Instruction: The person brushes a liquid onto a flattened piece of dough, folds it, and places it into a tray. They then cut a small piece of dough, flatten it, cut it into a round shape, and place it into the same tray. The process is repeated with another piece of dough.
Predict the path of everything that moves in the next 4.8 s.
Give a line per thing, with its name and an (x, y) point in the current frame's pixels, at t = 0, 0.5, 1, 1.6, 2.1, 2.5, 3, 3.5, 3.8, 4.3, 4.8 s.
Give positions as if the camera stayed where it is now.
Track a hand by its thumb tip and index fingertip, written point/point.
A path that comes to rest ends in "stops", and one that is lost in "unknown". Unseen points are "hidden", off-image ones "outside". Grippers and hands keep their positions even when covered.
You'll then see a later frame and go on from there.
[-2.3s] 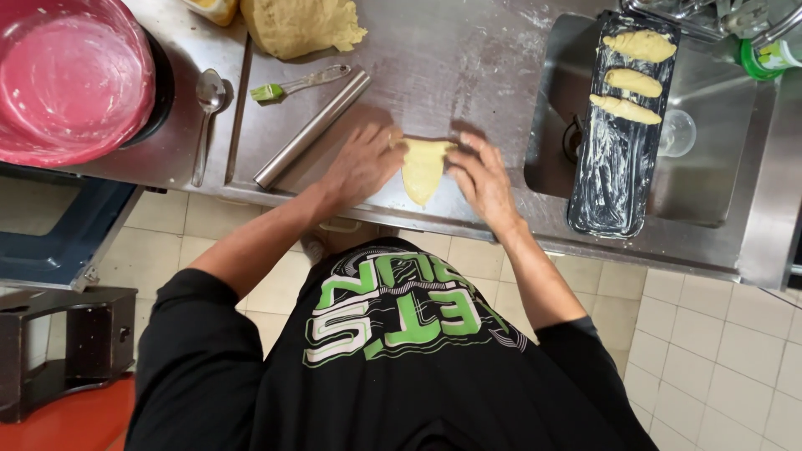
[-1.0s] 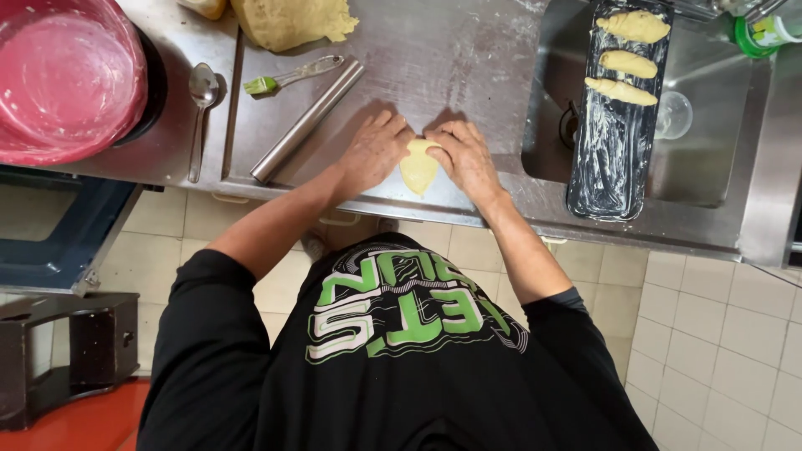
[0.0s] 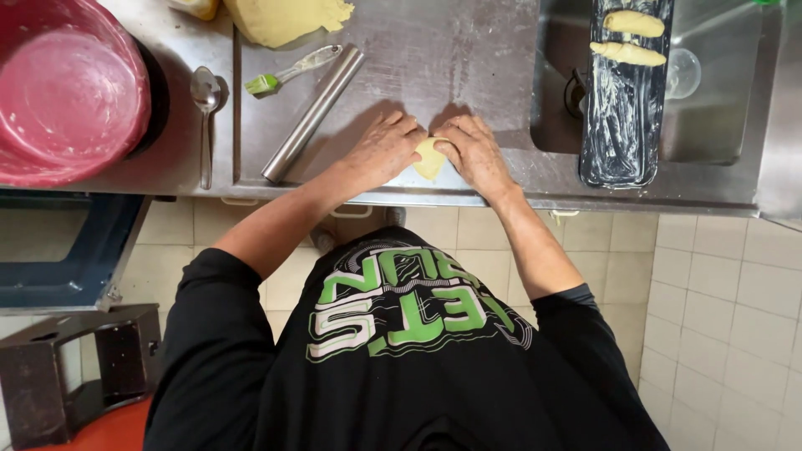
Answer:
flattened dough piece shaped into a roll: (430, 154) (427, 163) (424, 166) (431, 182) (427, 183) (427, 171) (430, 172) (427, 171) (425, 173) (517, 154) (642, 90)
left hand: (419, 158)/(419, 142) (408, 171)/(421, 152) (417, 167)/(420, 151) (420, 188)/(418, 175) (416, 192)/(416, 177) (415, 185)/(417, 161) (411, 180)/(417, 164) (412, 183)/(418, 163) (407, 185)/(416, 168) (493, 165)/(504, 146) (613, 101)/(621, 85)
right hand: (433, 147)/(433, 136) (434, 168)/(435, 146) (428, 166)/(430, 151) (440, 194)/(437, 175) (428, 195)/(429, 179) (428, 184)/(429, 160) (426, 185)/(435, 146) (420, 186)/(429, 158) (422, 184)/(430, 164) (518, 166)/(531, 145) (655, 94)/(667, 80)

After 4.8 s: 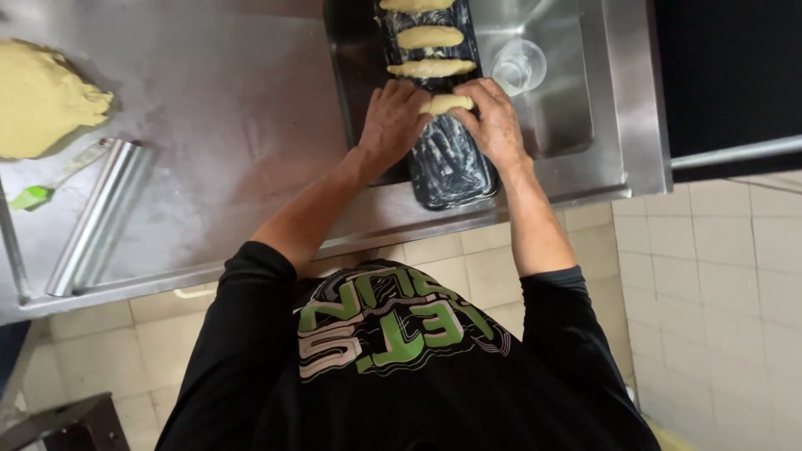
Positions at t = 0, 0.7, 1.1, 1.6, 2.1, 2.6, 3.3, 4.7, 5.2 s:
left hand: (428, 118)/(426, 102) (402, 97)/(417, 82) (421, 125)/(421, 116) (422, 104)/(424, 95) (427, 123)/(419, 121) (427, 113)/(424, 102) (426, 136)/(426, 113) (412, 100)/(408, 98) (394, 72)/(399, 72)
right hand: (449, 108)/(456, 91) (449, 102)/(451, 81) (459, 121)/(458, 109) (449, 106)/(451, 93) (460, 127)/(461, 117) (452, 112)/(450, 93) (454, 126)/(449, 99) (467, 104)/(469, 86) (470, 74)/(472, 53)

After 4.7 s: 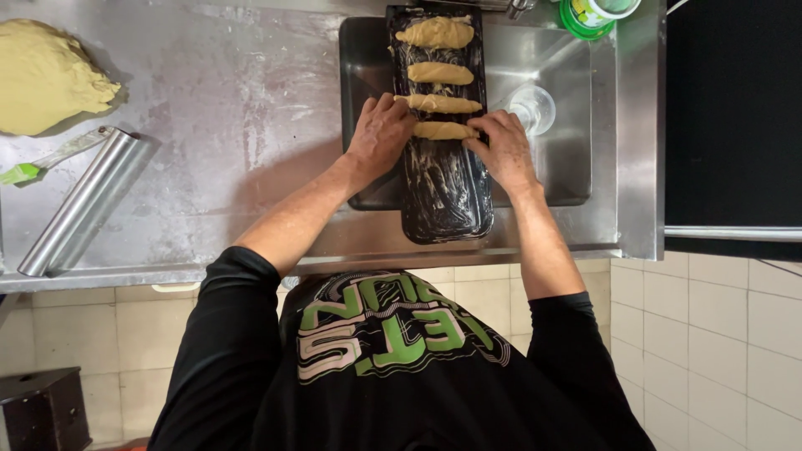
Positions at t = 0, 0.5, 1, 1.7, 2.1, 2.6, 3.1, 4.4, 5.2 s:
small round dough piece: hidden hidden hidden hidden hidden hidden hidden (143, 145) (218, 160)
left hand: (412, 131)/(408, 128) (397, 102)/(402, 102) (397, 97)/(399, 101) (386, 111)/(380, 106) (298, 159)/(292, 157) (82, 174)/(55, 154) (96, 115)/(36, 50) (59, 90)/(73, 49) (40, 113)/outside
right hand: (466, 142)/(469, 125) (472, 114)/(476, 95) (465, 103)/(469, 90) (479, 112)/(486, 94) (362, 168)/(354, 148) (127, 137)/(107, 116) (70, 122)/(42, 65) (133, 145)/(127, 147) (218, 178)/(237, 148)

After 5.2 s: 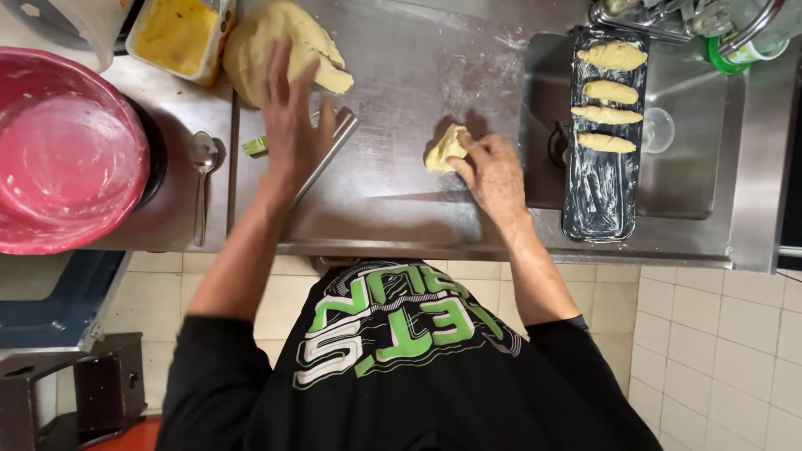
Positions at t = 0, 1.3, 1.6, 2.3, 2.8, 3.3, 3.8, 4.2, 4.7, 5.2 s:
small round dough piece: (447, 149) (454, 138) (454, 123) (451, 84) (446, 112) (441, 137) (437, 160) (438, 158) (443, 121) (442, 127)
left hand: (324, 92)/(320, 62) (351, 208)/(363, 200) (364, 212)/(377, 206) (373, 223)/(382, 211) (387, 215)/(402, 207) (394, 223)/(407, 213) (370, 230)/(383, 221) (377, 240)/(390, 229) (380, 232)/(392, 221) (383, 232)/(393, 219)
right hand: (449, 165)/(463, 139) (429, 131)/(433, 107) (418, 164)/(413, 146) (423, 78)/(440, 58) (406, 116)/(411, 94) (387, 160)/(382, 142) (421, 158)/(421, 145) (416, 159)/(422, 136) (421, 113)/(432, 96) (379, 125)/(385, 104)

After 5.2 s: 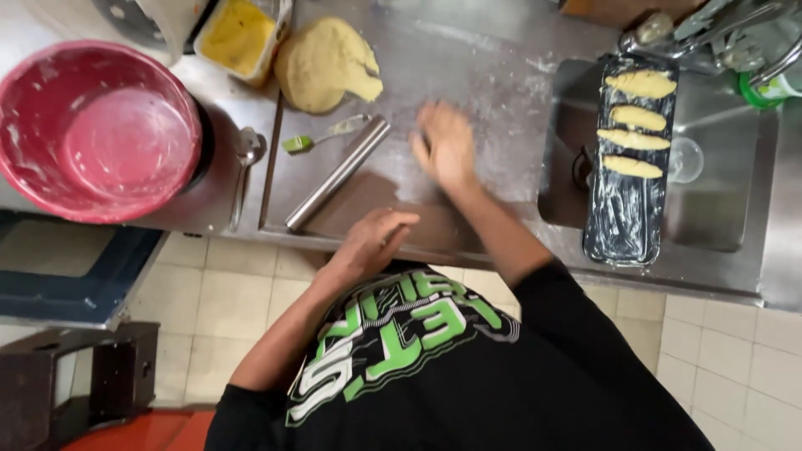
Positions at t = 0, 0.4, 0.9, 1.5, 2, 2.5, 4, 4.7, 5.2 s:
small round dough piece: (473, 138) (471, 142) (470, 148) (471, 142) (472, 138) hidden hidden (446, 154) (472, 127)
left hand: (410, 232)/(420, 220) (411, 233)/(423, 222) (402, 237)/(414, 223) (405, 248)/(416, 235) (413, 243)/(423, 232) (424, 241)/(434, 230) (413, 234)/(422, 225) (395, 239)/(405, 230) (401, 232)/(413, 223)
right hand: (413, 132)/(420, 114) (408, 147)/(411, 134) (456, 139)/(455, 130) (433, 166)/(432, 157) (453, 128)/(458, 122) (409, 161)/(409, 146) (432, 134)/(440, 115) (425, 152)/(422, 141) (452, 119)/(458, 112)

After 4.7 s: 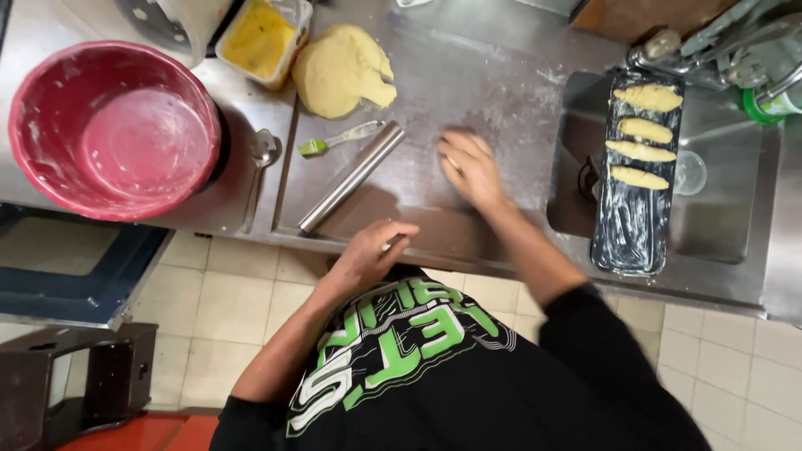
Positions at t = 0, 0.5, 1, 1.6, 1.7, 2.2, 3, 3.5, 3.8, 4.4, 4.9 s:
small round dough piece: (459, 160) (485, 135) (473, 143) (459, 153) (467, 157) (469, 156) (466, 155) (465, 152) (467, 153) (465, 153) (472, 150)
left hand: (408, 243)/(418, 234) (414, 237)/(426, 228) (425, 244)/(435, 232) (423, 251)/(434, 239) (421, 255)/(431, 245) (426, 254)/(438, 247) (437, 258)/(446, 251) (436, 254)/(444, 248) (437, 250)/(446, 241) (442, 244)/(455, 236) (474, 192)/(475, 148)
right hand: (438, 158)/(436, 147) (466, 126)/(472, 120) (440, 158)/(438, 148) (438, 151)/(439, 140) (444, 153)/(448, 139) (485, 148)/(479, 135) (442, 157)/(451, 138) (441, 158)/(457, 122) (436, 180)/(460, 132) (451, 176)/(487, 128) (462, 190)/(483, 144)

